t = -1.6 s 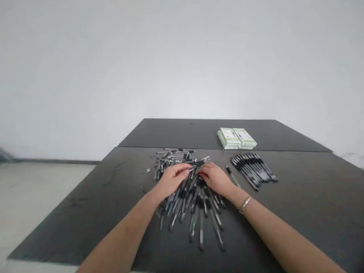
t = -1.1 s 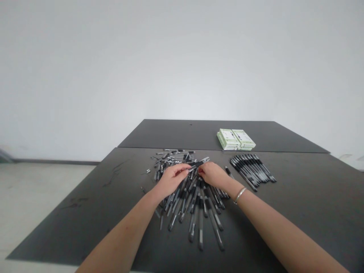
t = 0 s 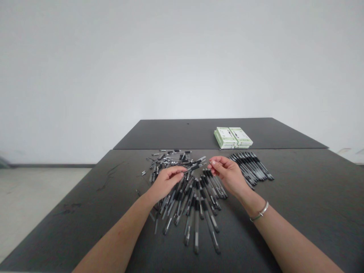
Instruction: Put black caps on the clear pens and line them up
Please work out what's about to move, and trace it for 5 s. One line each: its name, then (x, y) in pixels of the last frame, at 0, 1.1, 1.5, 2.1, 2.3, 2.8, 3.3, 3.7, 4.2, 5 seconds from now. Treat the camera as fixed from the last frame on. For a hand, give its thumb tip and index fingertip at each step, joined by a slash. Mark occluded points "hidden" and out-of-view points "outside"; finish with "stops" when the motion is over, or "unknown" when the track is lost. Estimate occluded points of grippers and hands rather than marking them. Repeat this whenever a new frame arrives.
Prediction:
small silver pen tip: (210, 165) (206, 171) stops
right hand: (212, 162)/(210, 162) (204, 171)/(202, 169) (205, 169)/(205, 176) (205, 171)/(203, 170) (205, 170)/(205, 177) (204, 172)/(204, 170) (205, 171)/(204, 173) (205, 171)/(204, 176) (205, 173)/(204, 171) (205, 172)/(204, 173)

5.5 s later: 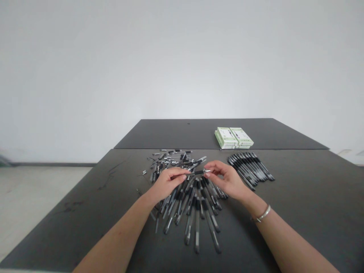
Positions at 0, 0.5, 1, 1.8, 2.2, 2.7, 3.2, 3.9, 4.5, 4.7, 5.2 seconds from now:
right hand: (206, 173)/(205, 169) (207, 169)/(209, 183) (206, 171)/(206, 179) (207, 170)/(210, 183) (206, 173)/(205, 174) (206, 174)/(205, 172) (208, 170)/(209, 182) (207, 173)/(207, 177) (207, 172)/(207, 178) (207, 174)/(207, 178) (207, 174)/(206, 174)

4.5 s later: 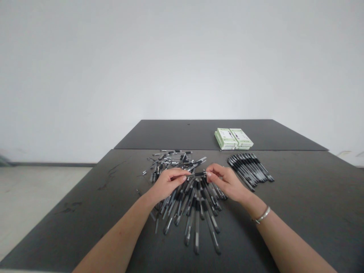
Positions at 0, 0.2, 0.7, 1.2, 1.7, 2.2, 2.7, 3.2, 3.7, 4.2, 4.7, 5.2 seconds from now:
right hand: (207, 173)/(207, 179) (207, 174)/(207, 179) (207, 175)/(206, 175) (212, 168)/(207, 178) (208, 174)/(206, 172) (211, 172)/(206, 167) (207, 171)/(210, 185) (206, 176)/(204, 174) (207, 176)/(205, 170) (207, 175)/(204, 170) (209, 174)/(206, 170) (209, 172)/(209, 171)

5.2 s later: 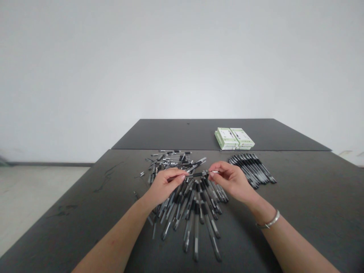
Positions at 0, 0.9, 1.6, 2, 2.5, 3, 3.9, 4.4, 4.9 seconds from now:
clear pen with black grip: (184, 176) (186, 181) (174, 170) (170, 169) stops
small silver pen tip: (213, 172) (208, 175) (207, 154) (204, 148) (201, 147) stops
left hand: (184, 176)/(189, 176) (190, 184)/(195, 180) (180, 170)/(183, 166) (178, 168)/(181, 164) stops
right hand: (210, 174)/(209, 172) (204, 176)/(203, 174) (209, 155)/(206, 154) (206, 148)/(204, 149) (202, 147)/(203, 148) (203, 144)/(204, 145) (195, 160)/(189, 159) (193, 163)/(191, 165) (199, 160)/(196, 164)

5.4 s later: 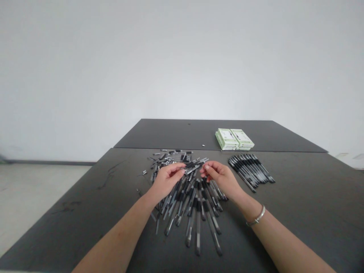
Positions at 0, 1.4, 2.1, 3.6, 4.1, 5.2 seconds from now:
clear pen with black grip: (178, 171) (186, 177) stops
small silver pen tip: (204, 168) (207, 171) (207, 171) (204, 175) stops
left hand: (184, 171)/(188, 168) (189, 180)/(193, 177) stops
right hand: (204, 166)/(202, 169) (208, 173)/(202, 170) (206, 174)/(204, 171) (205, 172)/(209, 184) (204, 174)/(204, 180) (204, 176)/(202, 175)

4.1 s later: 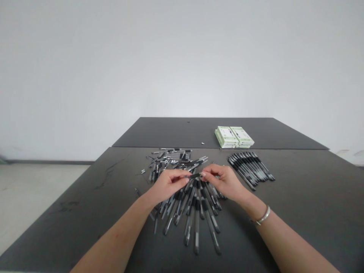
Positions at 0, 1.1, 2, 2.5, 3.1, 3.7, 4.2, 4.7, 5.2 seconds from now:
clear pen with black grip: (183, 177) (183, 177) (183, 177) (187, 176) (194, 166) (192, 167) (187, 170) stops
small silver pen tip: (202, 174) (203, 174) (203, 174) (205, 171) (214, 164) (214, 168) (208, 169) stops
left hand: (190, 181)/(193, 178) (189, 180)/(193, 178) (189, 181)/(193, 178) (190, 182)/(191, 170) (178, 166)/(183, 165) (179, 167)/(181, 165) (185, 173)/(190, 171) stops
right hand: (202, 174)/(203, 179) (203, 176)/(201, 174) (203, 175)/(201, 176) (205, 168)/(208, 180) (213, 161)/(214, 172) (215, 161)/(209, 163) (206, 170)/(204, 167) (209, 167)/(204, 168) (207, 166)/(208, 178)

